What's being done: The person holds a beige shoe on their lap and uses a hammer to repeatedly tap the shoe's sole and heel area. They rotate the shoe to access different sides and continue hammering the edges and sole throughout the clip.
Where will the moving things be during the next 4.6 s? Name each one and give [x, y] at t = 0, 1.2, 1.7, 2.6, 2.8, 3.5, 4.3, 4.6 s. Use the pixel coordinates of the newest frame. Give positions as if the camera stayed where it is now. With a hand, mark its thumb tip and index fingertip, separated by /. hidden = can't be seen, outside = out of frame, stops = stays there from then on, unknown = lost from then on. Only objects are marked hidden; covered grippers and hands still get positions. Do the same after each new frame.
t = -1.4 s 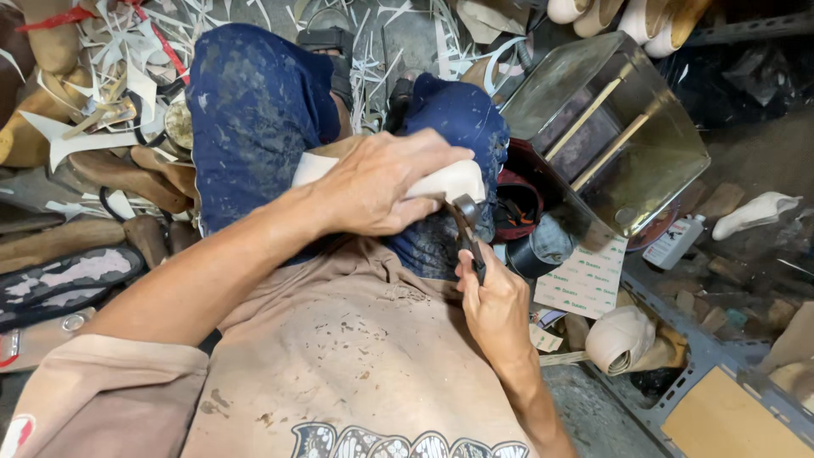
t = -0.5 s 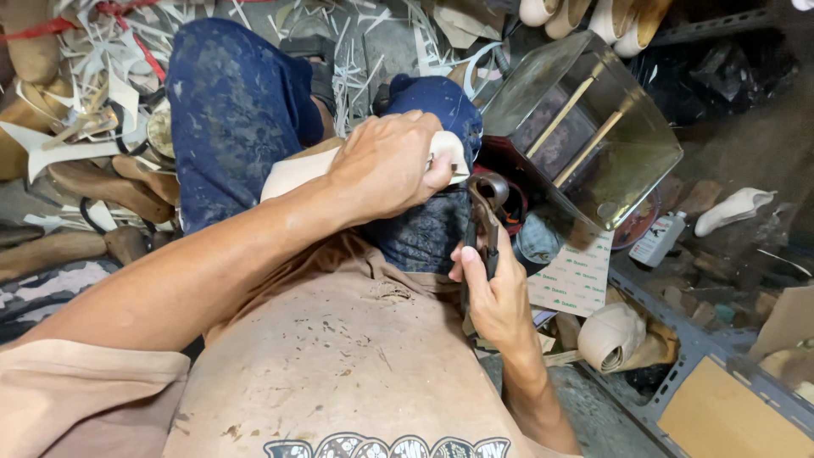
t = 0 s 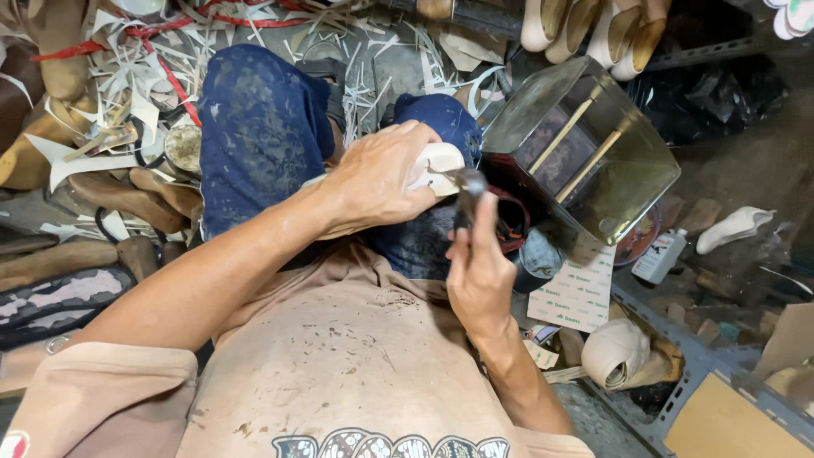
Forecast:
beige shoe on wooden last: [388, 181] [378, 180] [377, 191] [364, 183] [364, 182] [365, 184] [375, 194] [376, 193]
black-handled lasting pliers: [468, 210] [462, 238] [468, 231] [464, 230] [470, 219] [469, 230] [477, 221] [470, 220]
left hand: [434, 192]/[437, 156] [408, 210]/[424, 154] [418, 208]/[433, 156] [415, 196]/[430, 145] [418, 194]/[435, 153] [423, 201]/[440, 165] [436, 202]/[445, 170] [432, 194]/[442, 167]
right hand: [466, 233]/[488, 193] [466, 259]/[463, 234] [495, 261]/[491, 216] [473, 252]/[466, 221] [485, 241]/[477, 212] [479, 250]/[477, 234] [488, 246]/[475, 230] [474, 237]/[470, 229]

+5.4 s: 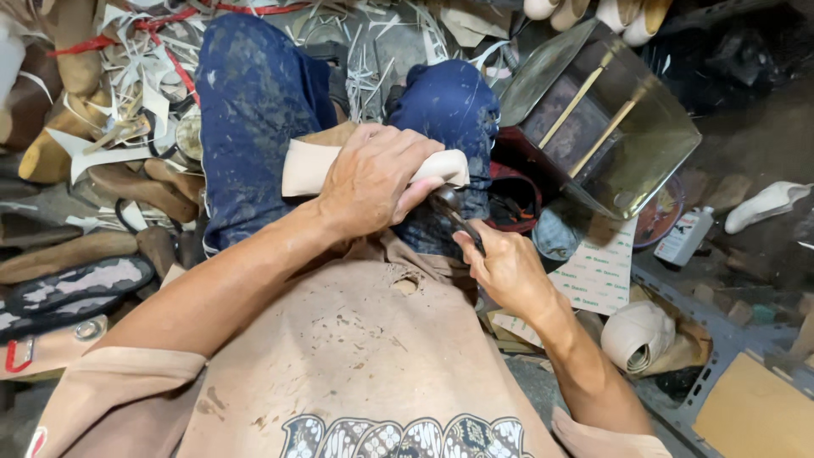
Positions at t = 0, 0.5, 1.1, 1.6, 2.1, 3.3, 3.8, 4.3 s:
beige shoe on wooden last: [374, 164] [367, 163] [370, 153] [372, 160] [368, 159] [348, 152] [349, 152] [361, 190]
black-handled lasting pliers: [460, 223] [424, 275] stops
wooden-handled cobbler's hammer: hidden outside outside [523, 168] [493, 167] [449, 183] [510, 175] [554, 193]
left hand: [439, 181]/[441, 154] [455, 161]/[436, 145] [404, 151]/[410, 110] [406, 157]/[414, 116] [404, 155]/[418, 111] [426, 159]/[389, 133] [434, 160]/[393, 139] [351, 226]/[345, 196]
right hand: [460, 238]/[468, 253] [490, 182]/[476, 162] outside [491, 172]/[490, 158] [472, 169]/[464, 169] [452, 183]/[458, 172] [498, 176]/[482, 191] [535, 193]/[518, 204]

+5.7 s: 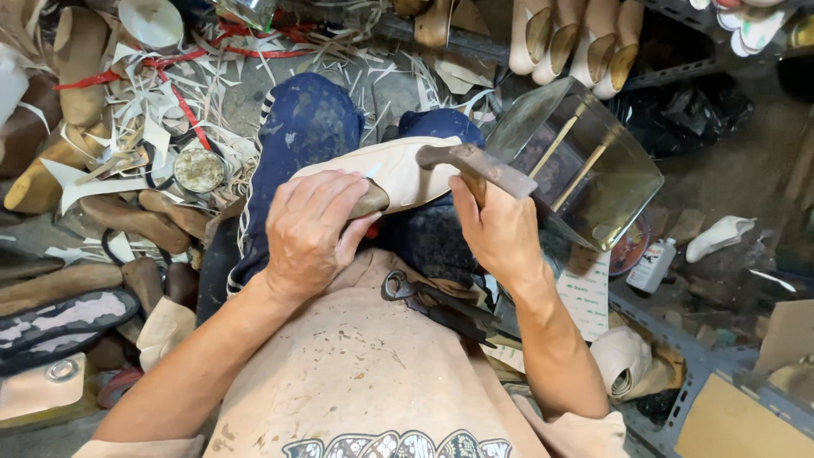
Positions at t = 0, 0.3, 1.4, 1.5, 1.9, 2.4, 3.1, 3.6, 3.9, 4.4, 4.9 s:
beige shoe on wooden last: [375, 176] [374, 177] [385, 173] [388, 171] [382, 168] [383, 174] [387, 171] [375, 168] [348, 150] [367, 174] [387, 203]
black-handled lasting pliers: [431, 303] [431, 303] [431, 303] [431, 303] [431, 303] [431, 303] [431, 303] [431, 303] [431, 303] [434, 309] [478, 299]
wooden-handled cobbler's hammer: [477, 176] [474, 209] [534, 232] [519, 241] [489, 215] [485, 227] [516, 205] outside outside outside outside
left hand: [381, 213]/[366, 186] [377, 208]/[364, 181] [381, 198]/[369, 175] [384, 200]/[372, 174] [385, 204]/[372, 180] [384, 202]/[370, 178] [388, 203]/[376, 178] [371, 205]/[369, 177] [291, 118]/[354, 73] [329, 129]/[391, 127] [343, 221]/[396, 230]
right hand: [458, 172]/[461, 189] [453, 210]/[459, 213] [508, 227]/[488, 231] [490, 237]/[482, 240] [477, 211]/[480, 226] [474, 215]/[469, 226] [489, 200]/[500, 195] outside outside [448, 307]/[454, 300] [461, 296]/[452, 275]

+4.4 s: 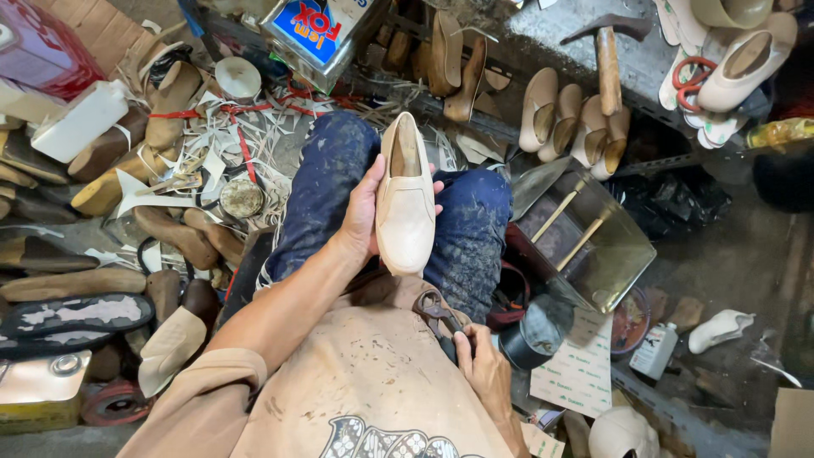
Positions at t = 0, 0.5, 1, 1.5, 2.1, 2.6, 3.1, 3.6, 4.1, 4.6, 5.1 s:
beige shoe on wooden last: [404, 197] [419, 220] [428, 210] [429, 212] [426, 212] [441, 175] [457, 202] [449, 188] [444, 181] [440, 179] [435, 174]
black-handled lasting pliers: [449, 327] [492, 306] [489, 166] [507, 166] [521, 219] [466, 265] [495, 305] [476, 267] [466, 259] [460, 266] [452, 253]
left hand: [381, 157]/[428, 162] [383, 228]/[422, 248] [402, 185]/[410, 166] [455, 180]/[440, 170] [437, 206]/[436, 168] [451, 197]/[449, 155] [455, 247]/[466, 208] [451, 230]/[458, 191] [444, 218]/[446, 181] [434, 221]/[438, 181] [430, 214]/[433, 176]
right hand: [460, 336]/[464, 332] [474, 316]/[467, 300] [442, 181]/[472, 180] [461, 188]/[475, 181] [490, 233]/[491, 210] [450, 296]/[427, 254] [487, 331]/[446, 307] [455, 298]/[446, 311] [448, 290]/[429, 286] [448, 294]/[417, 287] [434, 280]/[428, 298]

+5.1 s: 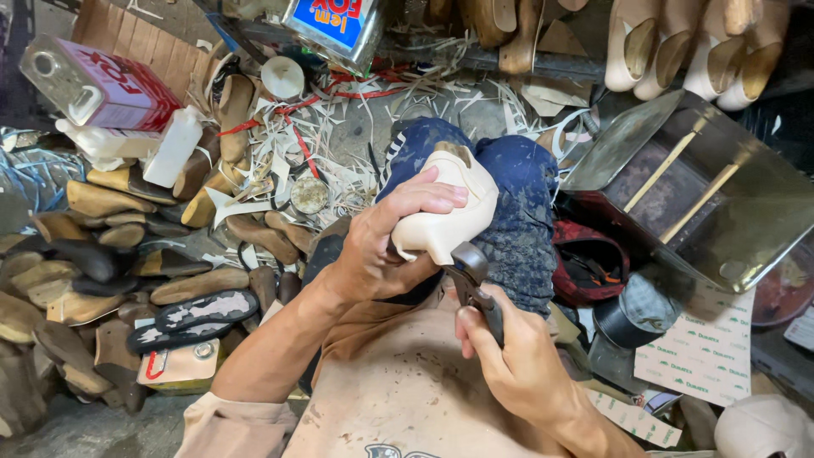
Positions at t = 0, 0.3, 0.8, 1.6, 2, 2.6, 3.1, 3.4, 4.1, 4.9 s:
beige shoe on wooden last: [448, 204] [443, 197] [439, 206] [454, 185] [433, 175] [458, 196] [463, 202] [461, 196] [466, 203] [460, 204]
black-handled lasting pliers: [480, 293] [472, 278] [463, 287] [458, 252] [551, 273] [518, 286] [479, 268] [478, 253] [475, 271] [451, 270]
left hand: [446, 253]/[445, 206] [443, 240]/[438, 196] [432, 267]/[426, 215] [414, 213]/[419, 174] [359, 175]/[364, 147] [423, 211]/[429, 175] [432, 227]/[434, 166] [424, 218]/[422, 150] [443, 243]/[443, 192] [433, 236]/[431, 201]
right hand: [470, 311]/[465, 329] [465, 294]/[461, 313] [459, 299]/[456, 290] [460, 273]/[437, 257] [544, 288]/[559, 257] [500, 311]/[488, 312] [478, 295]/[457, 246] [482, 271]/[476, 268] [478, 283]/[475, 278] [443, 277]/[441, 299]

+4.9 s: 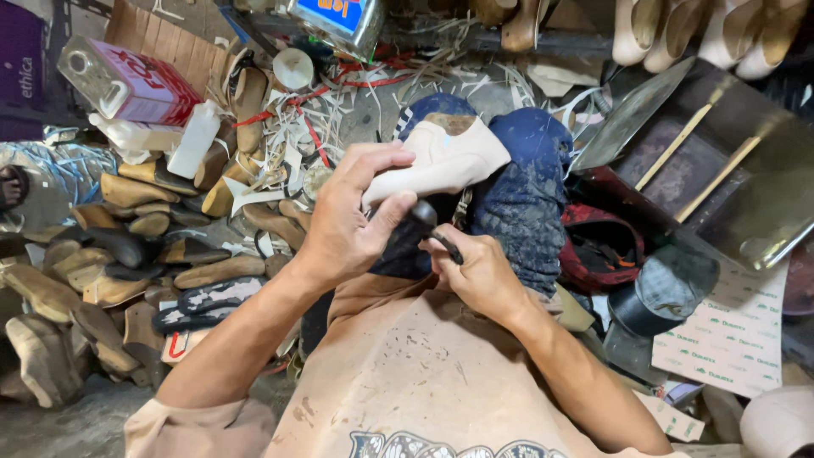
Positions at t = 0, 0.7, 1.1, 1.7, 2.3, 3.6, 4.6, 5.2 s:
beige shoe on wooden last: [438, 159] [463, 194] [456, 187] [445, 189] [450, 189] stops
black-handled lasting pliers: [439, 234] [515, 307] stops
wooden-handled cobbler's hammer: hidden outside outside [466, 192] [491, 176] [615, 251] [547, 172] [535, 257]
left hand: [412, 191]/[409, 158] [437, 184]/[441, 170] [431, 193]/[432, 155] [434, 194]/[435, 159] [432, 192]/[432, 156] [452, 213]/[443, 184] [459, 220]/[450, 199] [461, 216]/[449, 193]
right hand: [431, 241]/[429, 264] outside outside [449, 193]/[459, 194] [466, 178]/[468, 178] [594, 253]/[594, 244] [541, 183]/[544, 166] [516, 246]/[521, 247]

